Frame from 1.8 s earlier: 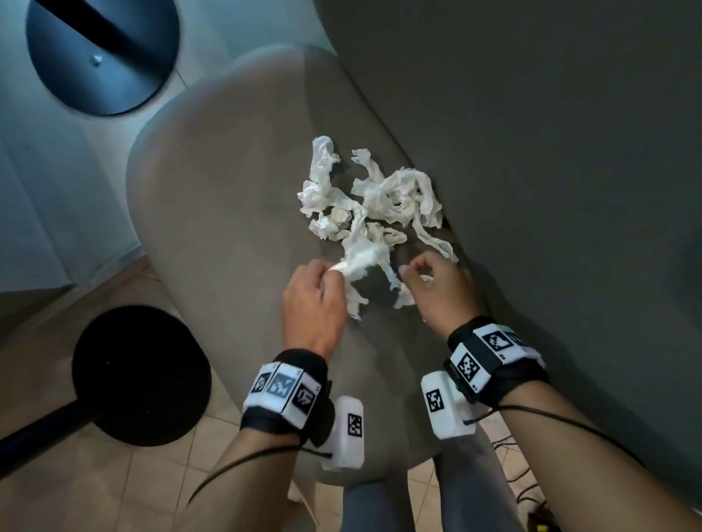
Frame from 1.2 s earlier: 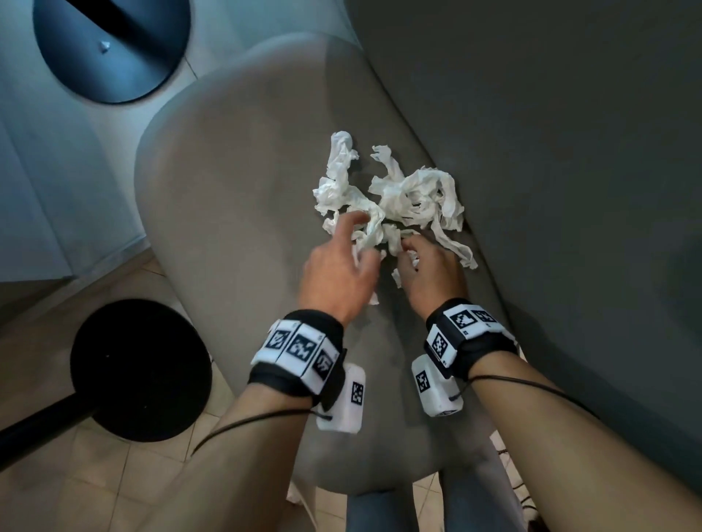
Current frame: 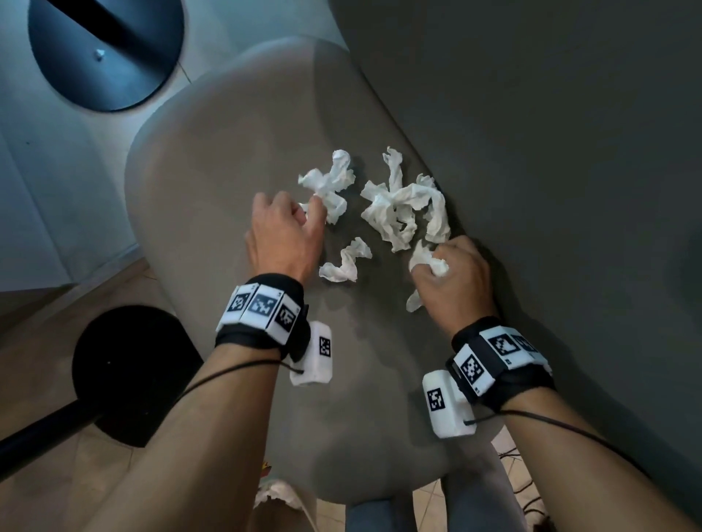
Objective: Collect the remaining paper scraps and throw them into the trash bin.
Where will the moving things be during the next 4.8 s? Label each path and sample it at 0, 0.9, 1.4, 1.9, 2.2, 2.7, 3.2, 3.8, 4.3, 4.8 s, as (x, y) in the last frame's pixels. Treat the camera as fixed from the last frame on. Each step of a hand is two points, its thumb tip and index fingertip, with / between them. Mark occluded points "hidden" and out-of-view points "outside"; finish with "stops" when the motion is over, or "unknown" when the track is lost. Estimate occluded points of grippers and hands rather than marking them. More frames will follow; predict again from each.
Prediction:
bunch of white paper scraps: (328, 189) (341, 216) (346, 229) (366, 243) (330, 240) (365, 252) (301, 322) (270, 409) (313, 408) (360, 437)
twisted white paper scraps: (426, 267) (409, 287) (425, 249) (452, 276) (417, 252) (414, 276) (362, 345) (379, 418) (381, 411) (344, 361)
left hand: (311, 197)/(301, 225) (357, 202)/(333, 248) (353, 225)/(347, 241) (368, 256)/(363, 238) (337, 238)/(335, 262) (366, 243)/(362, 262) (306, 320)/(303, 330) (225, 387)/(247, 400) (291, 420)/(281, 402) (365, 441)/(345, 433)
right hand: (424, 268)/(434, 278) (404, 244)/(422, 275) (422, 206)/(429, 230) (465, 260)/(457, 245) (413, 242)/(416, 229) (417, 243)/(430, 272) (318, 288)/(313, 298) (329, 377)/(343, 385) (349, 397)/(331, 378) (351, 365)/(354, 356)

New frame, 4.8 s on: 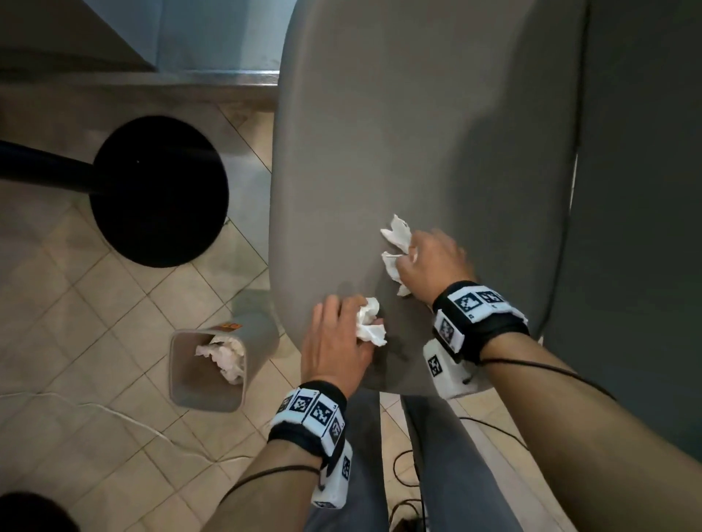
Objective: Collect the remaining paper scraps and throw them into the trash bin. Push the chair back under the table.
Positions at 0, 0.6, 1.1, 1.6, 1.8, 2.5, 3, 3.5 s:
bunch of white paper scraps: (369, 322) (316, 368) outside outside (161, 465) (185, 392) hidden hidden
twisted white paper scraps: (397, 252) (435, 330) (307, 446) (212, 485) (196, 430) (189, 374) hidden hidden
left hand: (377, 323)/(362, 308) (327, 366)/(311, 367) outside outside (149, 467)/(179, 457) (198, 395)/(179, 386) unknown
right hand: (407, 254)/(409, 253) (408, 304)/(419, 296) (298, 416)/(282, 420) (167, 455)/(188, 467) (166, 424)/(178, 420) (213, 385)/(194, 374) unknown

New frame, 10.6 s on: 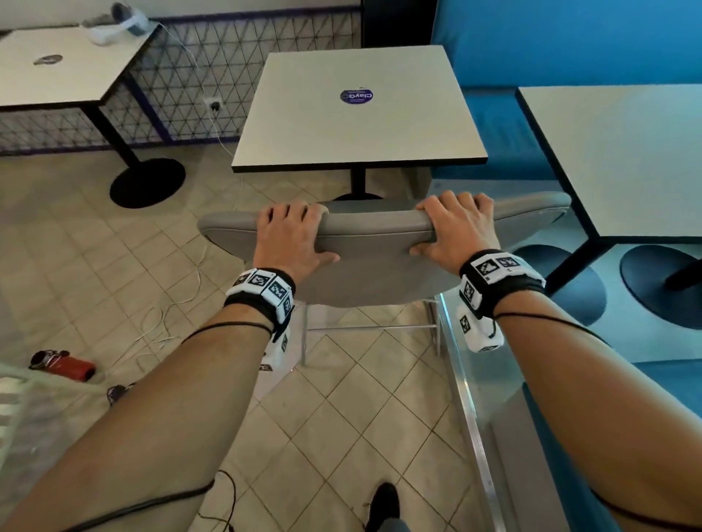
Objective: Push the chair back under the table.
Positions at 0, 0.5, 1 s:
gray padded chair: (378, 258) (372, 196) (365, 174)
left hand: (340, 258)/(318, 215) (339, 188)/(318, 153) (335, 161)/(318, 131)
right hand: (411, 254)/(421, 213) (399, 183)/(407, 150) (390, 158)/(399, 128)

